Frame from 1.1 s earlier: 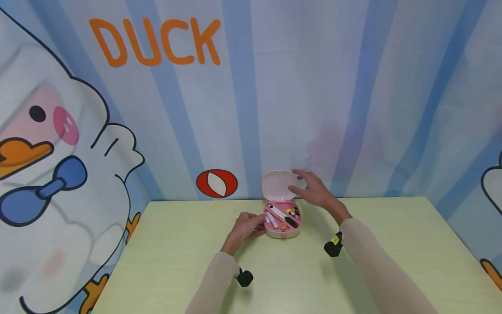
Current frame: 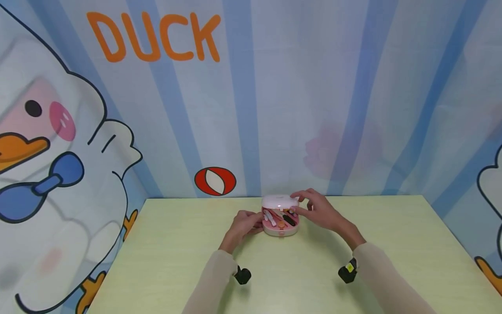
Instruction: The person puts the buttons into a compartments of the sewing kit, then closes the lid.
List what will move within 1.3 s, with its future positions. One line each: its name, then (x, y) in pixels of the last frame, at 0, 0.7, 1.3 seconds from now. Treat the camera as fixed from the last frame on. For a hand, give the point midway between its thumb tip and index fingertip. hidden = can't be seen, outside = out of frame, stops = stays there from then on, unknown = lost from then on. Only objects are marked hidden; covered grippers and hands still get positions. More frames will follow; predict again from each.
pink sewing kit lid: (279, 201) (280, 212) (280, 212)
right hand: (288, 200) (288, 216) (284, 216)

